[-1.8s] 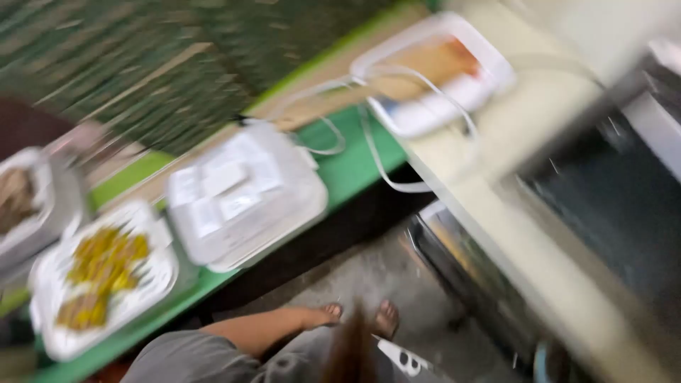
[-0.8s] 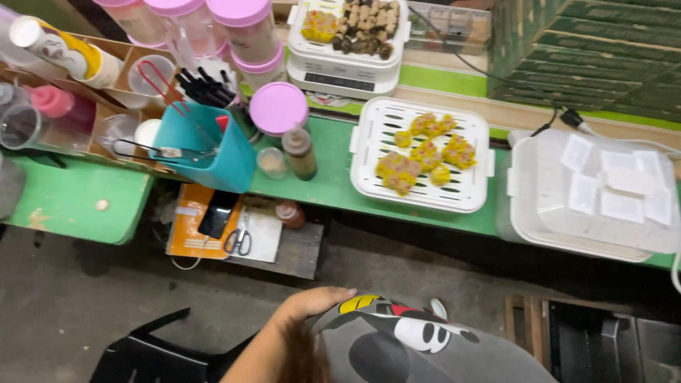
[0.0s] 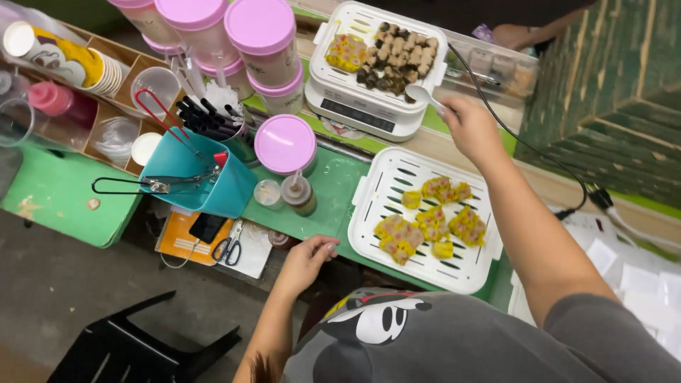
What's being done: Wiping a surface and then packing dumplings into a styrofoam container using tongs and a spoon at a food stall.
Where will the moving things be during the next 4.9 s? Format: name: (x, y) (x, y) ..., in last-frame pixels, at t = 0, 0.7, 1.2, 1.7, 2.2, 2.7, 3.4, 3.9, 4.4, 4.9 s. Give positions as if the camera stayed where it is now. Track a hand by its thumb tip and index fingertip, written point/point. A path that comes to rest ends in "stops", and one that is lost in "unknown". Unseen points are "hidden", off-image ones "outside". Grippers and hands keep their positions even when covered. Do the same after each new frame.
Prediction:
white plastic spoon: (427, 98) (354, 46) (350, 47) (340, 43) (349, 40) (368, 39) (359, 48) (360, 46) (367, 33) (361, 36)
left hand: (330, 246)/(335, 243) (327, 213)/(336, 218) (342, 207)/(337, 213) stops
right hand: (441, 112)/(438, 103) (364, 49)/(364, 45) (377, 59)/(369, 55) (360, 49)/(362, 61) (361, 32)/(361, 38) (382, 34)/(390, 42) (388, 53)/(380, 54) (370, 35)/(375, 39) (385, 29)/(374, 24) (386, 30)/(367, 33)

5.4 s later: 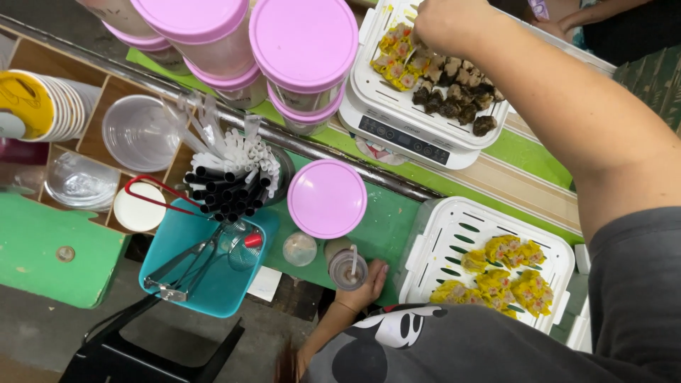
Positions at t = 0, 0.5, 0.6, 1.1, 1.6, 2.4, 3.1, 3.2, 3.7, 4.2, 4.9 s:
white plastic spoon: hidden hidden hidden hidden hidden (409, 37) (506, 47) (550, 90) (627, 279) (583, 276) (573, 332)
left hand: (386, 269)/(379, 274) (386, 269)/(380, 272) (385, 270)/(380, 273) (384, 270)/(379, 274) (385, 269)/(380, 274) (386, 269)/(380, 273) (388, 270)/(383, 272) (388, 271)/(384, 271) (392, 268)/(393, 262) (427, 271)/(421, 242) (427, 264)/(421, 239)
right hand: (443, 43)/(429, 46) (462, 35)/(448, 29) (470, 39)/(448, 40) (458, 32)/(445, 24) (449, 44)/(433, 44) (427, 28)/(444, 52) (544, 75)/(552, 71) (570, 110)/(573, 103) (636, 303)/(637, 296) (596, 293)/(595, 283) (595, 340)/(587, 336)

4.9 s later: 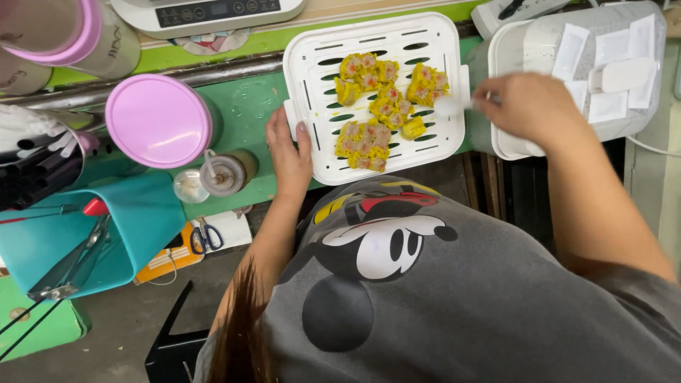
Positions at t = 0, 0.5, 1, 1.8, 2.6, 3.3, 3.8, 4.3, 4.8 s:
white plastic spoon: (460, 103) (434, 116) (432, 106) (457, 124) (470, 137) (440, 136) stops
left hand: (299, 127)/(285, 107) (299, 127)/(283, 104) (299, 127)/(285, 105) (293, 133)/(273, 111) (316, 132)/(296, 103) (317, 186)/(321, 176) (347, 154)/(354, 143) (313, 151)/(319, 139) (305, 147)/(314, 138)
right hand: (477, 97)/(476, 99) (433, 118)/(436, 111) (423, 113)/(425, 106) (436, 131)/(430, 115) (441, 131)/(439, 115) (436, 131)/(435, 118) (425, 125)/(426, 108) (425, 123)/(424, 111) (425, 125)/(424, 115)

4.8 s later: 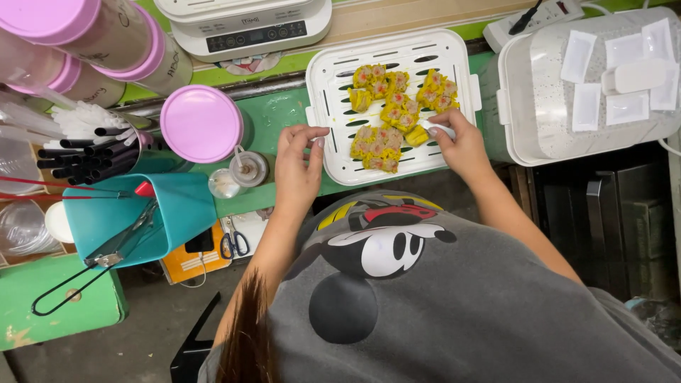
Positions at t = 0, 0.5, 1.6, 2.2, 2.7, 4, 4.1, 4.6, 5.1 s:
left hand: (317, 140)/(325, 132) (314, 136)/(322, 128) (317, 122)/(321, 104) (324, 165)/(334, 154) (309, 195)/(324, 181) (309, 143)/(320, 126) (304, 145)/(315, 129) (271, 84)/(256, 55) outside
right hand: (432, 127)/(430, 118) (439, 128)/(438, 119) (464, 125)/(480, 113) (372, 0)/(379, 1) outside outside outside outside outside

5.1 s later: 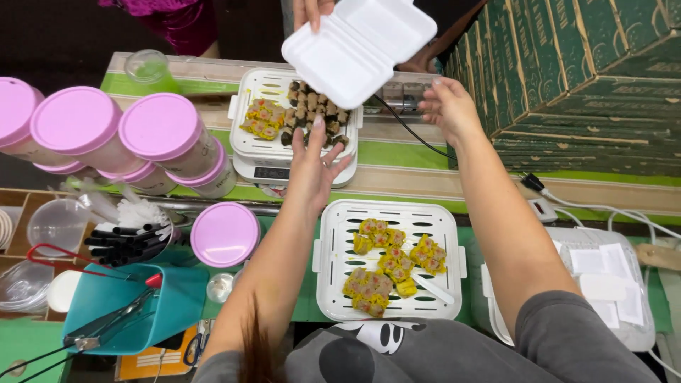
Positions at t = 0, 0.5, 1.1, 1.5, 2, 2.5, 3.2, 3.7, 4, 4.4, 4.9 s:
white styrofoam clamshell container: (359, 45) (370, 112) (303, 191) (328, 226) (326, 226) (404, 278) (354, 275) (352, 313) (337, 251) (328, 241) (314, 229)
left hand: (318, 120)/(299, 131) (337, 168)/(332, 150) (315, 203)/(305, 193) (300, 227)/(297, 217) (302, 238)/(289, 210) (350, 284)/(377, 278) (328, 293)/(364, 242) (343, 292)/(341, 253) (308, 250)/(312, 238) (292, 234)/(299, 226) (276, 227)/(281, 210)
right hand: (437, 81)/(435, 81) (449, 87)/(429, 88) (403, 232)/(406, 212) (429, 301)/(435, 287) (429, 284)/(431, 277) (442, 269)/(431, 257) (420, 281)/(410, 236) (376, 286)/(363, 264) unknown

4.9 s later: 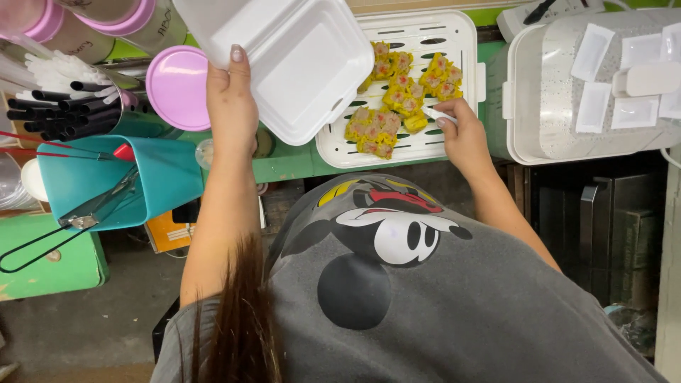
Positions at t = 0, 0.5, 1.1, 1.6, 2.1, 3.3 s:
white plastic spoon: (436, 114) (439, 92) (367, 31) outside hidden outside
white styrofoam clamshell container: (285, 37) (347, 41) (350, 40) (73, 69) (72, 61) (72, 45)
cluster of four yellow dumplings: (403, 96) (400, 87) (332, 100) (143, 125) (133, 116) (127, 91)
left hand: (234, 48)/(238, 28) (299, 45)/(306, 32) (289, 51)/(309, 43) (23, 125)/(63, 116) (31, 120)/(65, 105) (24, 94)/(62, 95)
right hand: (444, 118)/(438, 110) (457, 95)/(446, 84) (433, 16)/(415, 2) outside unknown

